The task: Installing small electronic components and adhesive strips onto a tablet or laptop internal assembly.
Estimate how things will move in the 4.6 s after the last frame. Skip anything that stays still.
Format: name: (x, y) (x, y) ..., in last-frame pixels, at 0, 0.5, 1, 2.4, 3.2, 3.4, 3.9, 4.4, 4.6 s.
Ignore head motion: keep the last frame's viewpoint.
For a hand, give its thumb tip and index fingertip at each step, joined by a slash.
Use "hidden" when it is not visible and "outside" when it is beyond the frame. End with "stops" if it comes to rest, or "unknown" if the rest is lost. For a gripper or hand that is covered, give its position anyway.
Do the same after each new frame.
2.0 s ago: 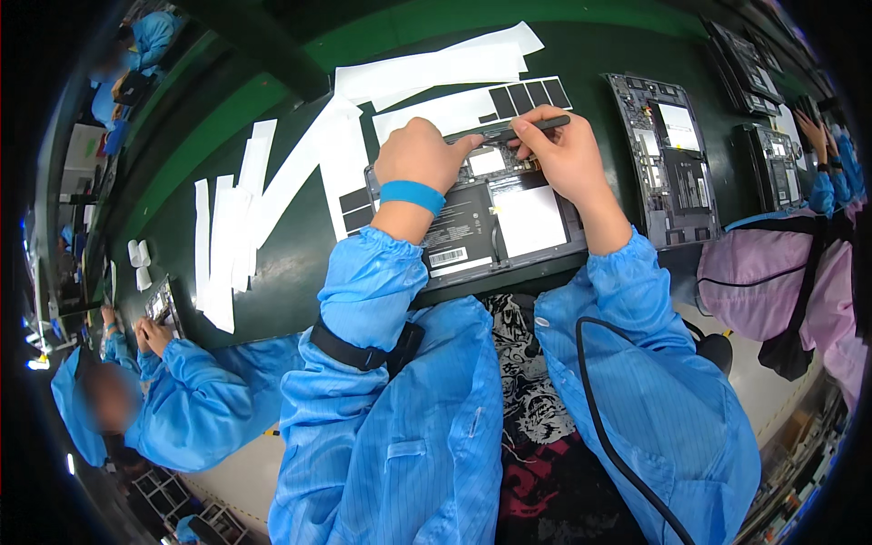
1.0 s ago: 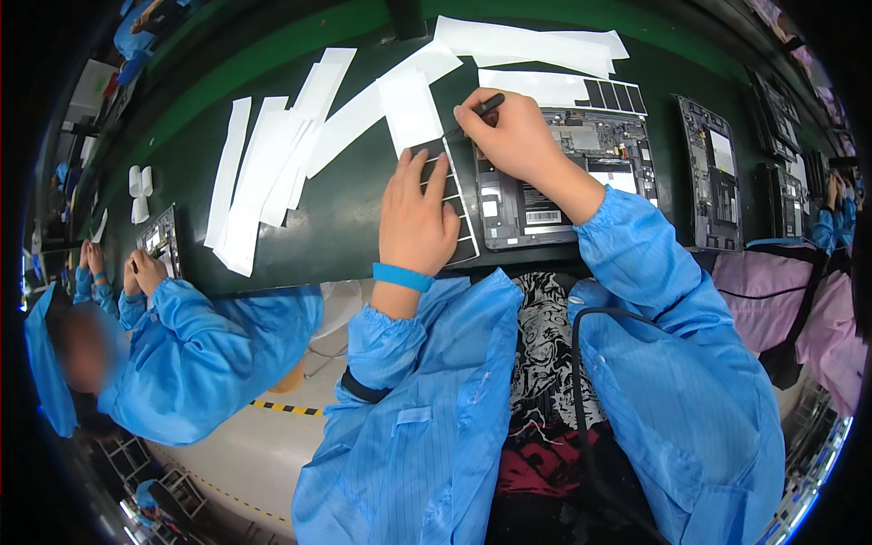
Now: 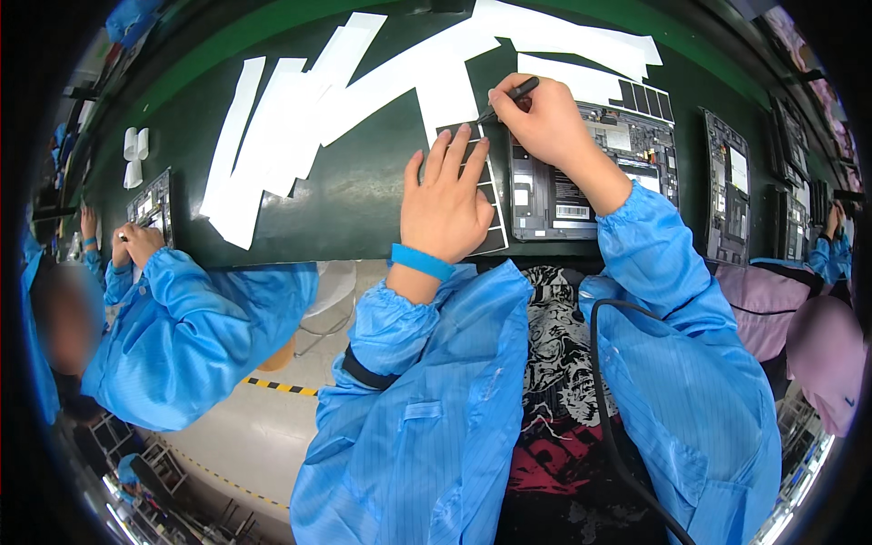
black tweezers: (510, 97) (513, 105) (615, 110) (617, 119) stops
small black adhesive piece: (470, 131) (469, 127) (551, 120) (556, 124) stops
left hand: (474, 191)/(482, 141) (474, 191)/(483, 141) (471, 191)/(477, 145) (573, 198)/(578, 149) (577, 205)/(577, 148) (574, 208)/(577, 151) (572, 209)/(578, 156) (572, 209)/(577, 157) (577, 205)/(578, 148)
right hand: (495, 95)/(499, 101) (497, 101)/(487, 89) (608, 96)/(591, 88) (613, 108)/(604, 111) stops

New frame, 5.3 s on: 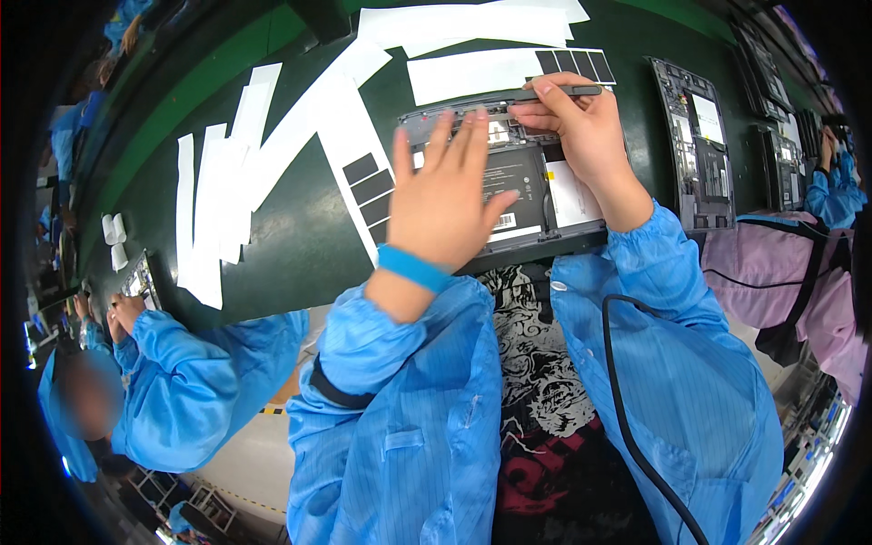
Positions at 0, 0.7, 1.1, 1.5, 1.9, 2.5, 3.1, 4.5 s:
black tweezers: (548, 93) (418, 94) (399, 117) (399, 129) (505, 97) (638, 97) (622, 103) (622, 104)
small black adhesive piece: (368, 165) (368, 165) (368, 165) (367, 167) (426, 133) (590, 111) (572, 119) (583, 121)
left hand: (500, 190)/(479, 117) (412, 208)/(389, 166) (416, 210)/(394, 168) (418, 208)/(393, 168) (409, 210)/(388, 169) (598, 179)/(589, 135) (599, 196)/(598, 165) (593, 190)/(593, 136)
right hand: (541, 80)/(530, 84) (403, 100)/(411, 107) (383, 122)/(393, 124) (382, 136)/(374, 121) (473, 92)/(457, 81) (636, 89)/(638, 84) (617, 96)/(619, 96) (614, 98)/(617, 96)

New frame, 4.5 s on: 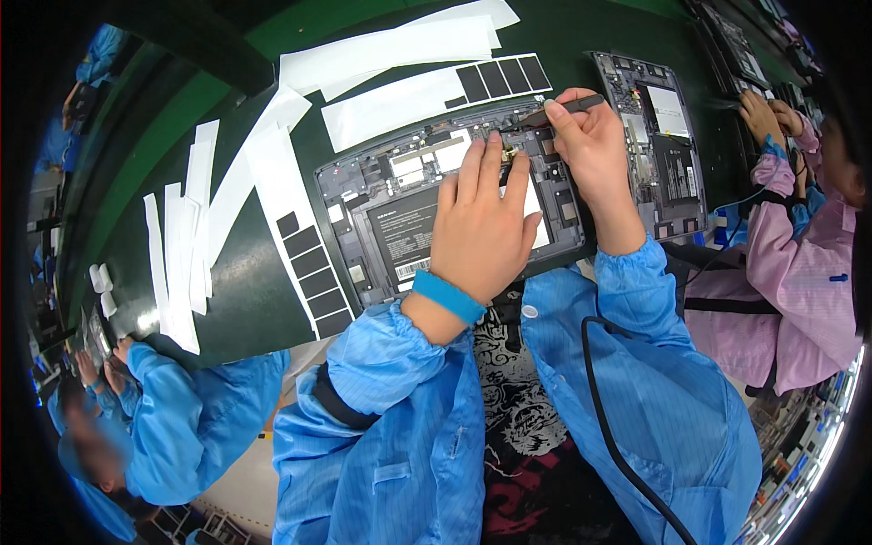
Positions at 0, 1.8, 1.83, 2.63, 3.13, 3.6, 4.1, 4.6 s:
black tweezers: (559, 110) (565, 117) (564, 116) (559, 127) (558, 129) (559, 125) (570, 124) (566, 127)
small black adhesive piece: (511, 139) (494, 140) (495, 139) (498, 148) (489, 146) (488, 138) stops
left hand: (530, 213)/(523, 155) (487, 196)/(477, 160) (491, 197)/(483, 159) (493, 199)/(495, 154) (487, 146)/(487, 132) (491, 137)/(481, 138) (489, 136)/(481, 135) (478, 137)/(470, 126)
right hand: (547, 106)/(553, 102) (553, 108)/(546, 110) (553, 108)/(546, 110) (556, 119)/(546, 103) (553, 124)/(551, 120) (552, 122)/(546, 118) (566, 120)/(556, 118) (564, 120)/(551, 119)

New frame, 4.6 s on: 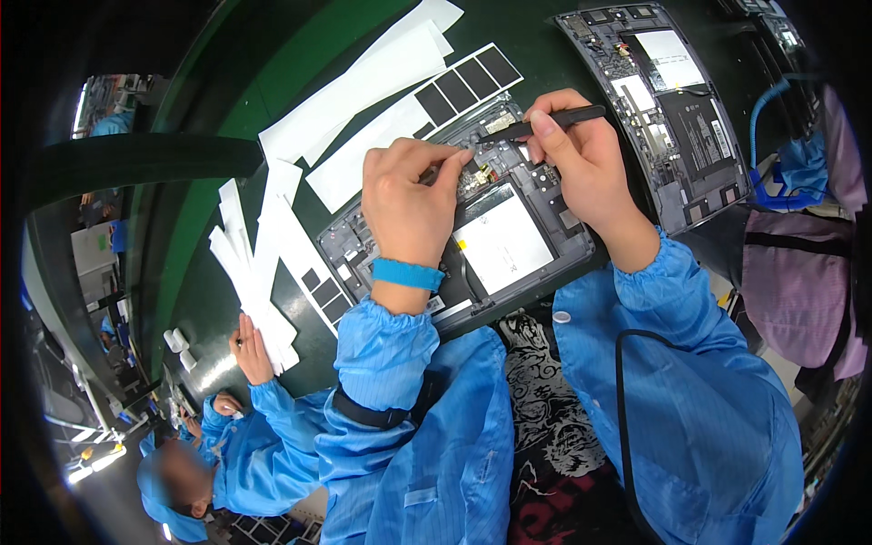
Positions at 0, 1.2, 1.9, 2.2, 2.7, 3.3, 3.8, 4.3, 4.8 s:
black tweezers: (542, 124) (590, 130) (586, 125) (589, 127) (584, 132) (579, 137) (584, 138) (579, 139) hidden
open tablet assembly: (461, 225) (461, 225) (461, 225) (461, 225) (461, 225) (461, 225) (461, 225) (447, 233) (277, 341)
bunch of white backing strips: (251, 279) (251, 279) (259, 294) (263, 285) (263, 280) (261, 284) (272, 279) (273, 296) (273, 296)
left hand: (458, 159)/(445, 152) (338, 314)/(319, 283) (296, 298)/(272, 308) (307, 295)/(267, 307) (304, 301)/(267, 303) (289, 296)/(263, 312) (285, 274)/(246, 278) (377, 308)/(344, 291) (264, 390)/(231, 364)
right hand: (535, 118)/(525, 118) (591, 129)/(565, 107) (594, 128)/(572, 108) (597, 130)/(574, 111) (586, 135)/(567, 117) (582, 140)/(561, 121) (583, 140)/(565, 121) (569, 149)/(560, 123) (413, 207)/(387, 167)

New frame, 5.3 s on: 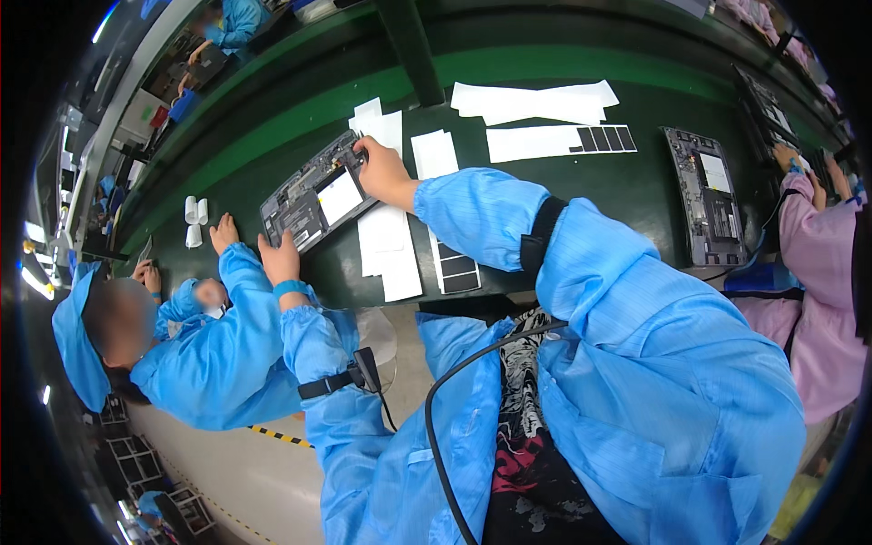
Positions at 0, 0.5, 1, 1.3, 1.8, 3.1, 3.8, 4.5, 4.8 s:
black tweezers: hidden hidden (729, 260) (720, 247) (703, 224) (606, 132) (607, 135) (640, 135) (632, 161)
open tablet assembly: (317, 193) (218, 262) stops
open tablet assembly: (704, 195) (704, 195) (682, 206) (640, 208) (605, 214) (587, 224) stops
small black adhesive piece: (576, 149) (576, 149) (576, 149) (576, 149) (576, 149) (576, 149) (575, 147) (605, 144) (587, 167)
left hand: (287, 228)/(261, 234) (647, 261)/(639, 221) (650, 242)/(635, 205) (558, 210)/(526, 186) (570, 237)/(527, 198) (573, 170)/(553, 149) unknown
right hand: (361, 161)/(357, 148) (710, 214)/(693, 198) (712, 261)/(714, 257) (700, 246)/(699, 244) (683, 229)/(684, 225) (598, 133)/(595, 138) (599, 134)/(589, 128) (631, 131)/(619, 124) (628, 154)/(619, 148)

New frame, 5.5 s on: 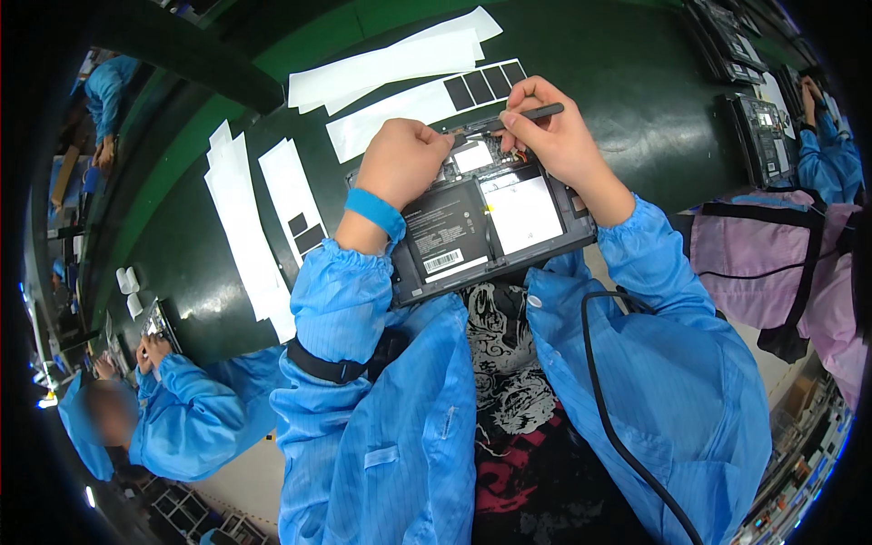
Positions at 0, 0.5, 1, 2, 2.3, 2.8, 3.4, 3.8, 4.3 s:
black tweezers: (518, 119) (513, 118) (512, 120) (506, 116) (536, 97) (439, 109) (322, 177) (324, 177) (329, 173)
left hand: (450, 140)/(437, 156) (448, 139)/(432, 152) (449, 141)/(433, 154) (452, 140)/(412, 153) (465, 131)/(424, 150) (309, 229)/(288, 212) (337, 232)/(293, 207) (333, 229)/(288, 206) (338, 228)/(297, 210)
right hand: (503, 117)/(510, 109) (500, 117)/(509, 112) (499, 118)/(511, 114) (497, 112)/(508, 106) (531, 88)/(526, 88) (416, 104)/(421, 119) (311, 185)/(321, 184) (311, 185)/(310, 178) (313, 178)/(305, 174)

